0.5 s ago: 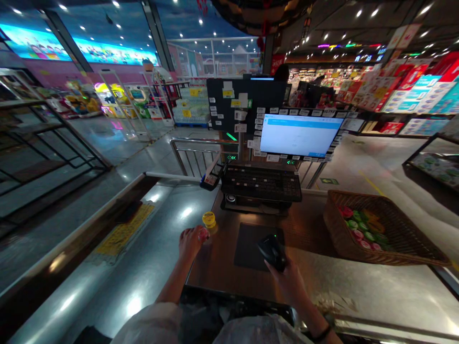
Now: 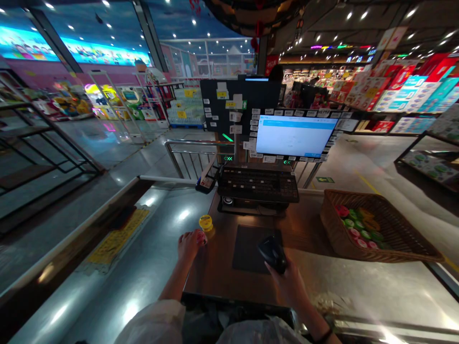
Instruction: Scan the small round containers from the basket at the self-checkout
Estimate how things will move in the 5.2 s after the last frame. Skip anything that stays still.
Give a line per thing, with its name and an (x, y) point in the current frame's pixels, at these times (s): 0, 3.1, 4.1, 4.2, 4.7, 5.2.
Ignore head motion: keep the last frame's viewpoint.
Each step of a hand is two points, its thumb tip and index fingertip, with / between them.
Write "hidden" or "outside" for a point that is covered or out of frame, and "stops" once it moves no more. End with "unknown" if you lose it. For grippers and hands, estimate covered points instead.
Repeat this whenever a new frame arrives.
black handheld barcode scanner: (273, 253) (398, 245) (288, 250) (285, 252) (273, 261) (274, 260)
small pink round container: hidden (364, 215) (267, 242) (265, 242) (256, 239) (258, 239)
left hand: (200, 241)/(200, 232) (359, 219)/(356, 209) (265, 256)/(264, 239) (263, 253)/(258, 236) (248, 248)/(250, 235) (253, 250)/(252, 233)
right hand: (269, 263)/(273, 255) (395, 250)/(409, 241) (283, 263)/(285, 250) (281, 263)/(283, 248) (276, 269)/(271, 245) (278, 271)/(273, 245)

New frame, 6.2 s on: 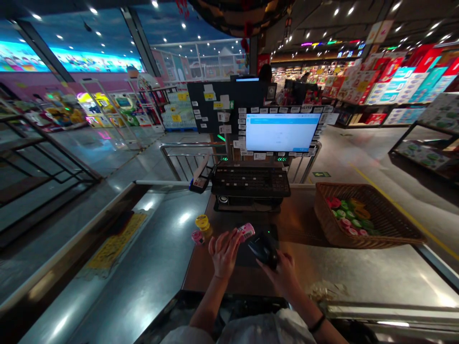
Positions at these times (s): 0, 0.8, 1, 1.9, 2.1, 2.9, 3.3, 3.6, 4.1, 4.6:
black handheld barcode scanner: (263, 250) (263, 249) (264, 247) (264, 248) (265, 248) (259, 249) (261, 247) (262, 246) (265, 245) (297, 234)
small pink round container: (244, 232) (244, 232) (244, 232) (242, 231) (230, 236) (199, 247) (203, 241) (204, 236) (201, 233) (203, 232)
left hand: (236, 243)/(240, 233) (236, 243)/(241, 233) (236, 242)/(241, 233) (235, 242)/(238, 232) (223, 247)/(225, 235) (196, 252)/(195, 247) (202, 249)/(205, 234) (205, 243)/(213, 230) (208, 233)/(212, 222) (264, 228)/(269, 214)
right hand: (259, 260)/(264, 253) (259, 260)/(261, 254) (260, 258)/(262, 252) (260, 258)/(264, 245) (260, 257)/(263, 247) (254, 258)/(259, 247) (256, 255)/(261, 246) (256, 256)/(261, 246) (261, 253)/(266, 244) (298, 241)/(302, 227)

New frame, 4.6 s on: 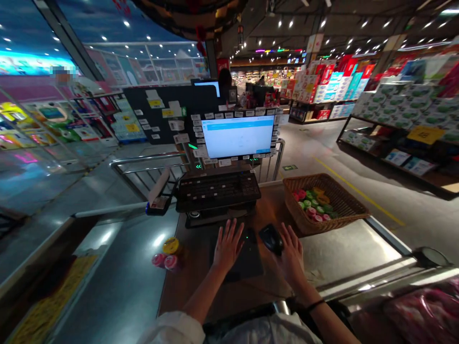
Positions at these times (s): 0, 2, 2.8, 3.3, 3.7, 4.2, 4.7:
black handheld barcode scanner: (272, 239) (336, 212) (314, 254) (302, 263) (298, 249) (249, 258) (243, 256)
brown wicker basket: (323, 203) (321, 199) (301, 231) (297, 242) (298, 246) stops
small pink round container: hidden (286, 251) (286, 251) (286, 251) (280, 255) (217, 246) (206, 250)
left hand: (240, 240)/(243, 225) (321, 224)/(319, 219) (292, 265)/(297, 258) (283, 275)/(287, 269) (279, 260)/(278, 254) (208, 262)/(207, 243) (192, 257)/(196, 247)
right hand: (274, 247)/(276, 231) (335, 217)/(341, 211) (315, 264)/(317, 248) (301, 271)/(306, 257) (294, 257)/(300, 242) (243, 273)/(245, 259) (235, 271)/(239, 263)

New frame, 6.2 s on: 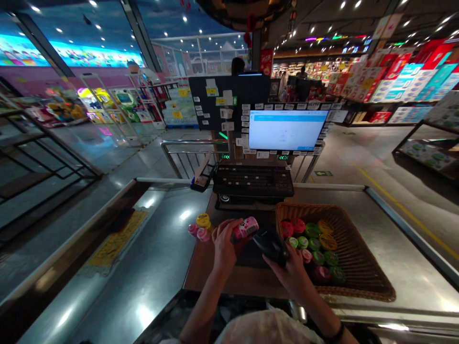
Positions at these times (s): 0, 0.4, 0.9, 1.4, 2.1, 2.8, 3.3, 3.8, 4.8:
small pink round container: (246, 228) (246, 228) (245, 228) (246, 228) (246, 229) (245, 230) (246, 228) (227, 236) (195, 248)
right hand: (266, 256)/(268, 246) (265, 255)/(269, 243) (265, 254)/(268, 243) (263, 254)/(267, 243) (256, 259)/(265, 242) (258, 256)/(265, 246) stops

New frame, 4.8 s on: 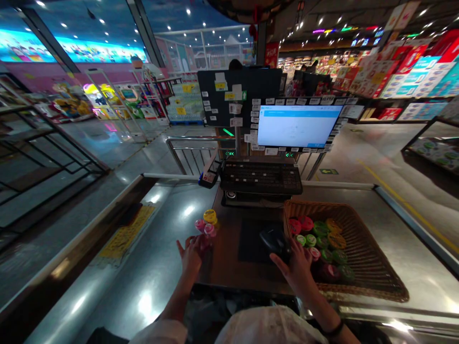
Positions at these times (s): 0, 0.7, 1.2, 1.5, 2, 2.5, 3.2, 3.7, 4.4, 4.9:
black handheld barcode scanner: (275, 241) (324, 239) (362, 250) (361, 248) (359, 248) (305, 244) (278, 243) (283, 241) stops
small pink round container: (314, 254) (317, 251) (318, 249) (316, 244) (313, 235) (265, 222) (255, 226) (254, 223) (220, 221) (222, 224)
left hand: (204, 246)/(205, 236) (274, 234)/(275, 215) (316, 250)/(322, 247) (320, 250)/(317, 252) (312, 243)/(312, 232) (254, 230)/(256, 219) (236, 240)/(248, 233) (235, 237)/(245, 226) (218, 221)/(222, 217) (218, 223)/(223, 219)
right hand: (271, 253)/(278, 241) (320, 247)/(324, 244) (359, 254)/(359, 254) (357, 254)/(357, 252) (355, 254)/(356, 252) (303, 258)/(305, 244) (275, 257)/(277, 246) (280, 254)/(281, 240) stops

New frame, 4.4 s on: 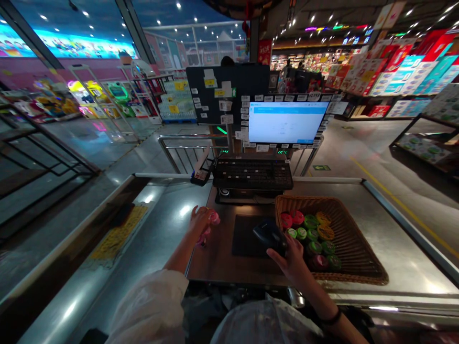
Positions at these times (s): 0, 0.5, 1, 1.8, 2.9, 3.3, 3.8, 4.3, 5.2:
black handheld barcode scanner: (270, 236) (272, 236) (290, 234) (336, 228) (326, 236) (290, 238) (272, 239) stops
small green round container: (291, 234) (291, 234) hidden hidden (283, 222) (259, 219) (251, 220) stops
left hand: (210, 218)/(215, 215) (211, 221)/(216, 217) (247, 221)/(252, 206) (300, 237)/(298, 219) (272, 229)/(278, 218) (246, 234)/(252, 224) (239, 234)/(245, 234) stops
right hand: (267, 247)/(270, 238) (268, 247)/(272, 237) (281, 245)/(293, 235) (329, 233)/(344, 224) (319, 245)/(327, 237) (287, 249)/(290, 236) (264, 252)/(274, 234) (264, 250)/(271, 239) (266, 249)/(273, 242)

